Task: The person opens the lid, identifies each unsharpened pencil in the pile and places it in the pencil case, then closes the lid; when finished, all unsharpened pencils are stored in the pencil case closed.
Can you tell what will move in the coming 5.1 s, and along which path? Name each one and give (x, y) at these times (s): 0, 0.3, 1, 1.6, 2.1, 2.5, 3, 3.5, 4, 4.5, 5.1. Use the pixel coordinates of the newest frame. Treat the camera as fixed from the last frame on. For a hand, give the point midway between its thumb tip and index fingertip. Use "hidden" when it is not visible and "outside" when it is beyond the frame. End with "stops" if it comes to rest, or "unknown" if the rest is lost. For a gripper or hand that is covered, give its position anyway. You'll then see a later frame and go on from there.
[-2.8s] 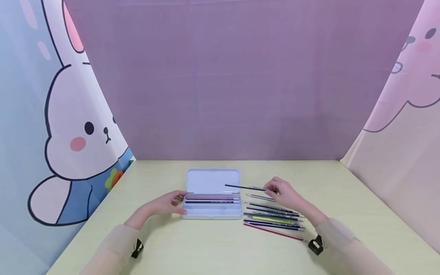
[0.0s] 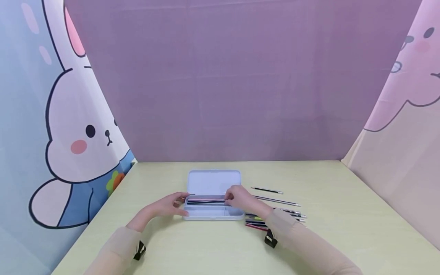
right hand: (224, 203) (223, 202) (230, 195) (241, 190) (254, 192) (264, 197) (276, 207) (282, 211) (281, 213) (286, 214) (287, 215)

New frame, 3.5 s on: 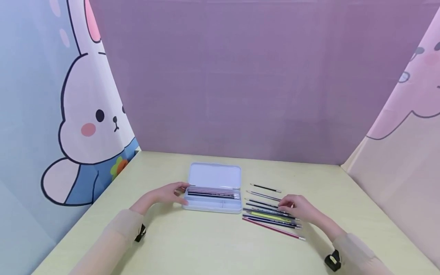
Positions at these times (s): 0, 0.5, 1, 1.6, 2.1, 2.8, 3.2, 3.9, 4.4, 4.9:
dark unsharpened pencil: (272, 208) (272, 208) (272, 208) (272, 208) (272, 208) (270, 197) (258, 193) (241, 187) (228, 188) (217, 193)
right hand: (278, 209) (277, 210) (282, 212) (283, 213) (284, 213) (280, 200) (270, 196) (252, 190) (239, 189) (229, 193)

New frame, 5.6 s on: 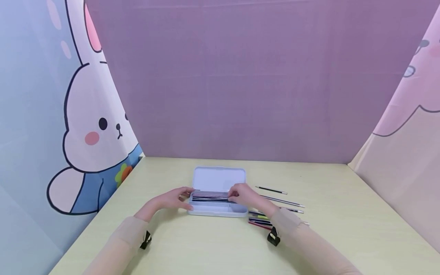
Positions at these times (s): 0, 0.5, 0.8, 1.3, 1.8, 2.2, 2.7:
right hand: (227, 200) (231, 197) (239, 194) (254, 193) (267, 197) (274, 205) (280, 214)

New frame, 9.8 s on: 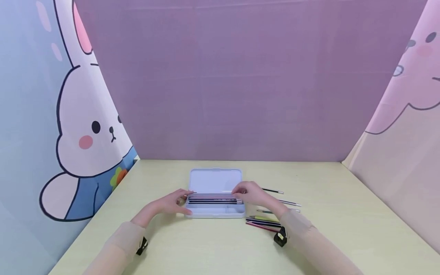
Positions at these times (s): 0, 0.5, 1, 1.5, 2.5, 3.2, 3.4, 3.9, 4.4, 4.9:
blue striped unsharpened pencil: hidden (275, 223) (275, 223) (275, 223) (275, 223) (276, 222) (275, 221) (276, 220) (276, 218) (273, 208)
right hand: (232, 196) (241, 196) (254, 200) (268, 208) (285, 223) (287, 225) (288, 224) (288, 224) (289, 221) (287, 212)

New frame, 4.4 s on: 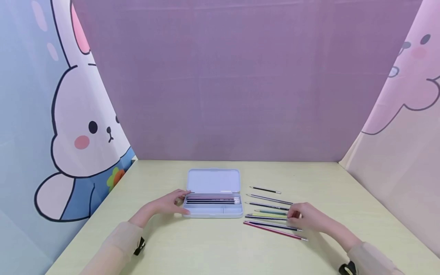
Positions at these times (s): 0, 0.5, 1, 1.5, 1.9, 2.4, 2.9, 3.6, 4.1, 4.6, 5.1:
blue striped unsharpened pencil: (274, 218) (270, 208) (259, 200) (250, 193) (242, 192) (232, 190) (221, 194) (213, 196) stops
right hand: (286, 221) (284, 212) (274, 204) (264, 196) (255, 195) (244, 194) (233, 194) (226, 195) (225, 196) (225, 196) (229, 192)

